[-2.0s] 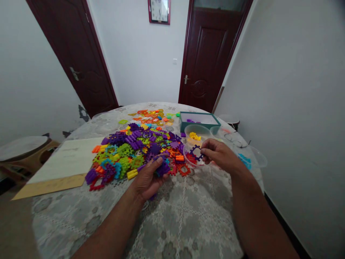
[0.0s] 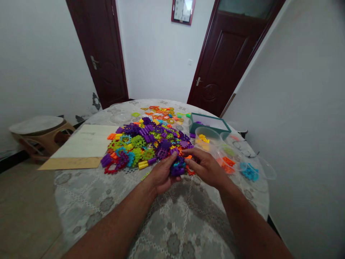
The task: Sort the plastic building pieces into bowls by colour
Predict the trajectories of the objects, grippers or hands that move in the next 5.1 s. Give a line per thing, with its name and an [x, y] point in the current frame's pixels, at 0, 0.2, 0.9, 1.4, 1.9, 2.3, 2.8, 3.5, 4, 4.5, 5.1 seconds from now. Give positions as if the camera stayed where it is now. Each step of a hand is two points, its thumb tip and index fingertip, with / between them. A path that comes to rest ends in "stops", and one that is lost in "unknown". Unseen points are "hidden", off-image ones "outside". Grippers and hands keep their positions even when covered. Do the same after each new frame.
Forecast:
purple toothed ring piece: [176, 156] [175, 156] [204, 128] hidden hidden hidden hidden hidden hidden hidden hidden
purple clip piece: [176, 172] [175, 175] [172, 172] [172, 169] [185, 163] [198, 151] hidden hidden hidden hidden hidden
blue toothed ring piece: [180, 165] [178, 167] [177, 164] [173, 160] [175, 163] [175, 163] [177, 164] [185, 171] [210, 162] [254, 160] hidden
left hand: [178, 153]/[184, 157] [177, 152]/[183, 158] [178, 158]/[182, 158] [172, 153]/[176, 153] [172, 154]/[176, 153] [174, 155]/[178, 154] [175, 157]/[179, 154] [188, 166]/[189, 163] [188, 163]/[187, 164] [189, 163]/[185, 163] [192, 164]/[189, 166]
right hand: [186, 161]/[179, 155] [186, 164]/[178, 160] [209, 132]/[208, 132] [179, 166]/[177, 161] [182, 171]/[184, 160] [200, 154]/[195, 146] [196, 147]/[191, 142] [192, 172]/[191, 170] [218, 162]/[216, 160] [264, 158]/[262, 153] [193, 176]/[192, 173]

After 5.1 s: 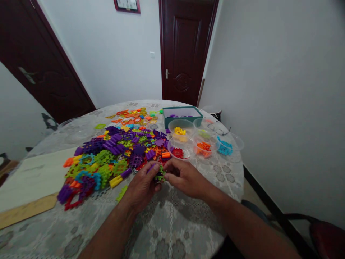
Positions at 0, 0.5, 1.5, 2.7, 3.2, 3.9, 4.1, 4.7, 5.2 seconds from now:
green lattice piece: [160, 173] [205, 127] hidden hidden hidden hidden hidden hidden hidden
purple clip piece: hidden [158, 171] [172, 170] hidden hidden hidden hidden hidden hidden
left hand: [162, 165]/[163, 168] [157, 170]/[162, 163] [168, 176]/[168, 173] [164, 170]/[164, 166] [162, 172]/[163, 172] [157, 171]/[160, 175] [154, 170]/[157, 170] [63, 191]/[57, 182] [96, 197]/[81, 174]
right hand: [166, 178]/[165, 175] [210, 130]/[207, 126] [175, 174]/[171, 170] [182, 158]/[177, 154] [169, 172]/[167, 173] [177, 133]/[175, 131] [158, 174]/[154, 175] [147, 210]/[141, 207] [147, 211]/[140, 210]

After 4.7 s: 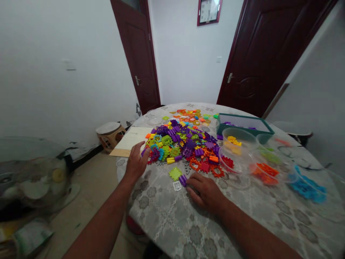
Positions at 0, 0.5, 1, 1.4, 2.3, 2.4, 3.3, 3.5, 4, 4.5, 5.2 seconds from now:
purple clip piece: [183, 181] [183, 181] [182, 179] [187, 182] [197, 170] [198, 170] [197, 171] [203, 175] hidden hidden hidden
blue solid square piece: hidden hidden [167, 164] [176, 168] [182, 161] [181, 158] [174, 168] stops
red toothed ring piece: hidden hidden hidden hidden hidden hidden [185, 159] [192, 164] [191, 169] [190, 168] [199, 165]
orange clip piece: hidden hidden hidden hidden hidden hidden [192, 154] [200, 160] [200, 166] [199, 163] [202, 165]
left hand: [149, 149]/[146, 143] [158, 162]/[153, 143] [166, 171]/[163, 150] [176, 175]/[172, 154] [177, 160]/[178, 151] [177, 157]/[176, 149] [190, 147]/[192, 144] [196, 150]/[199, 148] [194, 149]/[202, 154] [191, 149]/[199, 154] [191, 149]/[200, 156]
right hand: [189, 190]/[185, 186] [189, 192]/[184, 188] [187, 192]/[182, 184] [188, 189]/[186, 181] [197, 173]/[196, 171] [198, 172]/[197, 170] [202, 170]/[198, 167] [209, 168]/[205, 160] [209, 163]/[205, 158] [235, 152]/[234, 148] [202, 173]/[201, 172]

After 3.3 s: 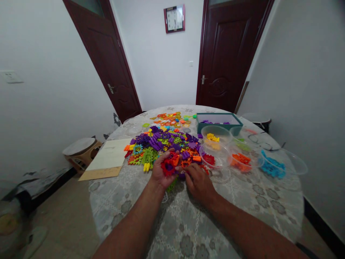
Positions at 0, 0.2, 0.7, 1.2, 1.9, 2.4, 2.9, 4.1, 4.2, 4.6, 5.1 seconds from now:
red toothed ring piece: [168, 167] [175, 171] [175, 176] [174, 176] [182, 170] [216, 146] hidden hidden hidden hidden hidden
orange clip piece: [175, 160] [183, 165] [184, 171] [182, 169] [185, 170] [185, 170] [185, 172] hidden hidden hidden hidden
light purple flat toothed piece: hidden hidden [179, 163] [178, 162] [176, 167] [177, 167] [179, 168] [185, 171] [187, 170] [191, 165] [217, 116]
purple clip piece: hidden hidden hidden hidden [177, 179] [178, 179] [179, 180] [182, 183] [183, 184] [182, 186] [185, 177]
left hand: [171, 153]/[174, 150] [178, 156]/[181, 153] [176, 155]/[184, 159] [173, 155]/[182, 158] [173, 155]/[183, 160] [175, 156]/[185, 160] [179, 159]/[187, 161] [182, 160]/[193, 162] [184, 161]/[194, 163] [185, 161]/[193, 168] [186, 180]/[190, 163]
right hand: [187, 174]/[183, 172] [192, 172]/[187, 164] [191, 167]/[187, 163] [214, 150]/[212, 146] [184, 180]/[183, 179] [215, 151]/[216, 148] [186, 177]/[185, 172] [219, 153]/[216, 150] [202, 166]/[197, 161] [198, 168]/[192, 165] [219, 122]/[219, 116]

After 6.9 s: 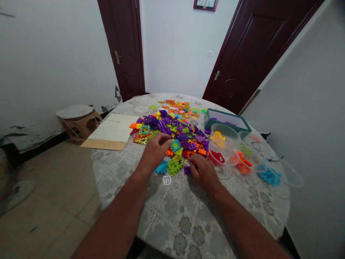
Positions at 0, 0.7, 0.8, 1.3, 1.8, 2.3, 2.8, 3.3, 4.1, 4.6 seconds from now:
lime green solid square piece: hidden hidden hidden hidden hidden hidden hidden [170, 155] [186, 163] [185, 159]
blue solid square piece: [162, 168] hidden hidden hidden hidden hidden hidden [165, 163] [180, 169] [179, 166]
yellow clip piece: hidden hidden hidden hidden hidden hidden hidden hidden [202, 155] [216, 146]
orange clip piece: hidden [203, 151] [203, 151] [193, 152] [190, 154] [189, 156] hidden hidden hidden hidden
left hand: [171, 142]/[171, 140] [179, 175]/[174, 154] [177, 170]/[173, 153] [175, 160]/[174, 153] [181, 161]/[175, 151] [181, 159]/[179, 148] [177, 151]/[176, 145] [175, 147]/[173, 145] [193, 153]/[196, 159] [190, 151]/[191, 154]
right hand: [191, 163]/[187, 162] [194, 162]/[195, 152] [193, 163]/[194, 152] [186, 165]/[186, 158] [185, 166]/[184, 164] [186, 168]/[183, 165] [189, 166]/[183, 158] [190, 164]/[184, 159] [203, 158]/[202, 148] [217, 149]/[216, 146]

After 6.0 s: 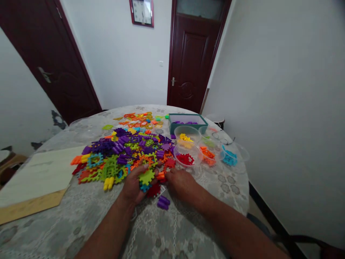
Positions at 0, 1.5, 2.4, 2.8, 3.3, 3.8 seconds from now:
lime green solid square piece: [147, 177] [155, 185] [159, 191] [158, 188] [158, 193] [158, 191]
blue solid square piece: [144, 186] [150, 194] [153, 199] [151, 197] [151, 201] [151, 201]
green toothed ring piece: hidden hidden [174, 168] [213, 132] hidden hidden
orange toothed frame piece: hidden hidden [161, 174] [160, 172] [164, 177] [167, 178]
left hand: [150, 167]/[152, 164] [161, 174]/[166, 174] [166, 180]/[172, 176] [164, 175]/[167, 173] [165, 173]/[170, 178] [162, 169]/[168, 180]
right hand: [169, 182]/[167, 181] [202, 148]/[198, 147] [183, 164]/[182, 165] [215, 138]/[214, 136] [178, 166]/[171, 161] [173, 173]/[174, 173]

